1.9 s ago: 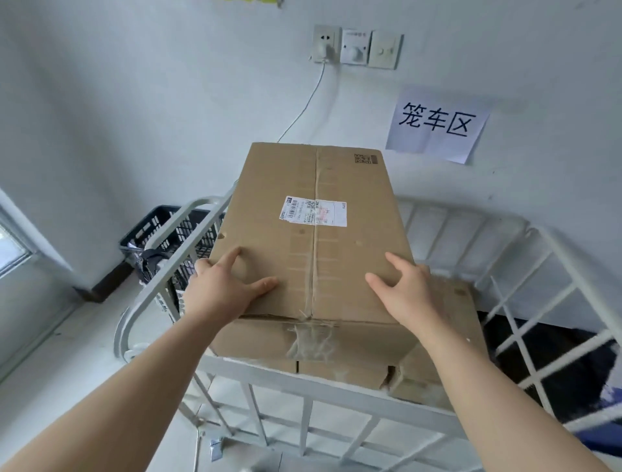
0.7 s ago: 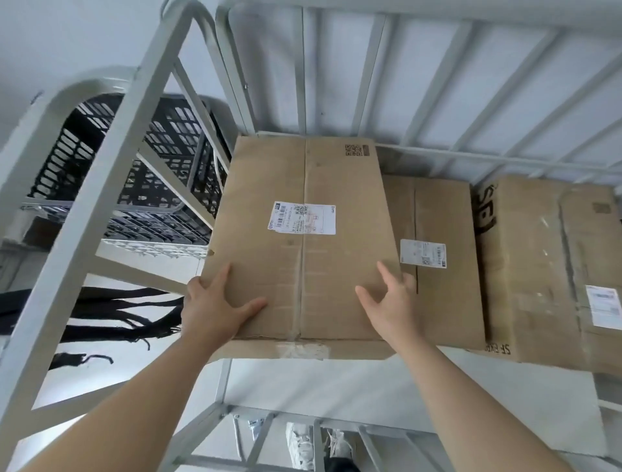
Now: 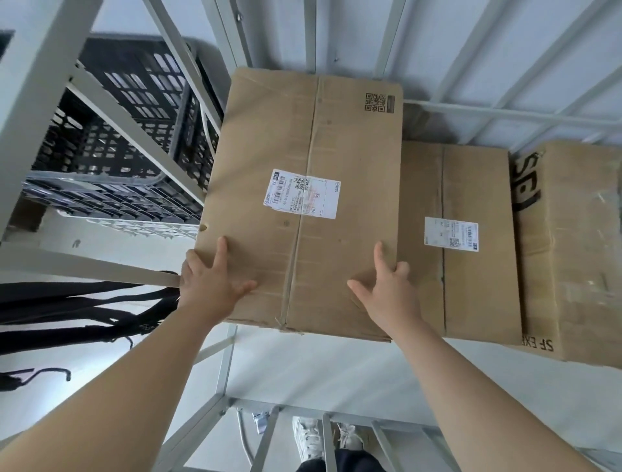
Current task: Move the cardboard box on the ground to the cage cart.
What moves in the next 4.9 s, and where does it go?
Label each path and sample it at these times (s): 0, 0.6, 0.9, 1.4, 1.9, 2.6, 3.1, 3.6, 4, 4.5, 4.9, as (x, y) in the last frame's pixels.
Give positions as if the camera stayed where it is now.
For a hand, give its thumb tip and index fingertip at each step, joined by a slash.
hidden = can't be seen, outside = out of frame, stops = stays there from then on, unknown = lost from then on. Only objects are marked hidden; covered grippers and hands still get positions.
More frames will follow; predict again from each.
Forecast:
left hand: (256, 278)/(219, 236) (363, 254)/(340, 231) unknown
right hand: (350, 278)/(380, 239) (500, 278)/(511, 252) unknown

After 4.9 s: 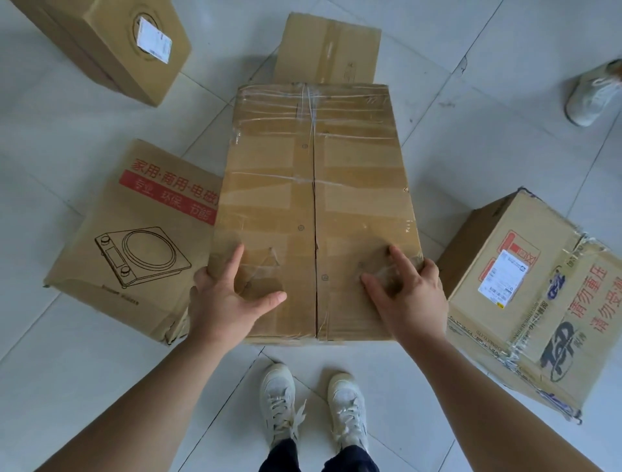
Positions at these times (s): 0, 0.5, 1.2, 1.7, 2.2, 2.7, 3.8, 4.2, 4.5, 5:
large cardboard box covered in clear tape: (315, 214) (174, 190) hidden hidden hidden hidden hidden hidden hidden hidden
left hand: (284, 295)/(238, 242) (147, 380)/(17, 302) unknown
right hand: (364, 276)/(391, 245) (326, 256)/(353, 179) unknown

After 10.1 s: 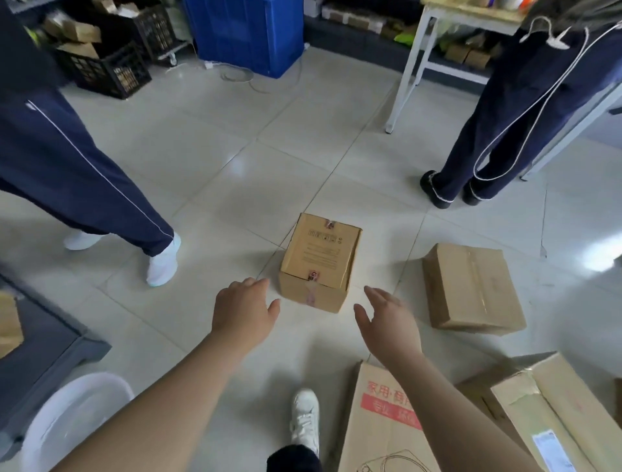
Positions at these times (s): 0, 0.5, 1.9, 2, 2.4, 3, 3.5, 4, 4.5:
small cardboard box with pink printed tape: (320, 262) (320, 262) (278, 279) (265, 289) (152, 436) hidden hidden hidden hidden
left hand: (276, 294)/(266, 282) (303, 259)/(293, 247) (266, 304)/(231, 271) (254, 323)/(211, 291) outside unknown
right hand: (355, 304)/(362, 286) (346, 264)/(351, 256) (300, 298)/(314, 274) (290, 312)/(304, 283) outside/(189, 415) unknown

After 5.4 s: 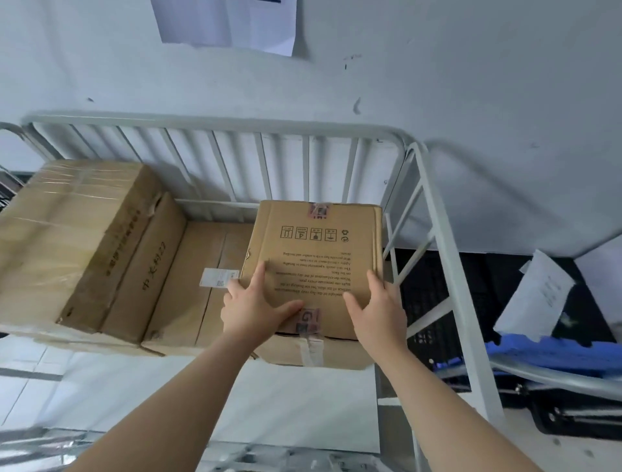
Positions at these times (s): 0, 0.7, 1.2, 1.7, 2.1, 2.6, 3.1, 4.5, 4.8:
small cardboard box with pink printed tape: (311, 275) (280, 284) (254, 275) (245, 285) (256, 356) (277, 328) (289, 323) (263, 370) (247, 367)
left hand: (305, 299)/(263, 258) (243, 290)/(231, 269) (223, 254)/(217, 244) (194, 260)/(195, 253) (210, 323)/(191, 329) (212, 282)/(205, 302) (227, 303)/(227, 309) (221, 360)/(209, 347) (211, 348)/(198, 339)
right hand: (346, 289)/(371, 265) (304, 277)/(327, 260) (276, 293)/(291, 273) (282, 296)/(318, 275) (301, 342)/(321, 334) (344, 281)/(348, 305) (354, 306)/(351, 309) (313, 367)/(322, 357) (295, 351)/(306, 345)

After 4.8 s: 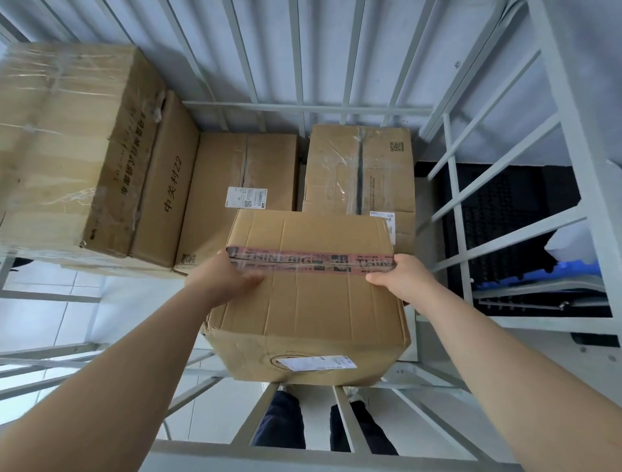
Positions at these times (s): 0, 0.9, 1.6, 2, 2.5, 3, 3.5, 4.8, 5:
small cardboard box with pink printed tape: (309, 292) (337, 291) (233, 286) (196, 281) (212, 286) (212, 312) (223, 318) (173, 388) (173, 388)
left hand: (266, 272)/(247, 262) (291, 274)/(249, 258) (188, 257)/(154, 249) (150, 255)/(119, 253) (168, 278)/(135, 267) (169, 328)/(139, 282) (186, 329)/(169, 282) (254, 236)/(252, 192) (329, 343)/(351, 236)
right hand: (364, 274)/(373, 268) (396, 271)/(399, 265) (281, 259)/(293, 252) (241, 253)/(253, 248) (244, 279)/(261, 271) (243, 311)/(276, 262) (253, 313)/(267, 275) (400, 275)/(451, 201) outside

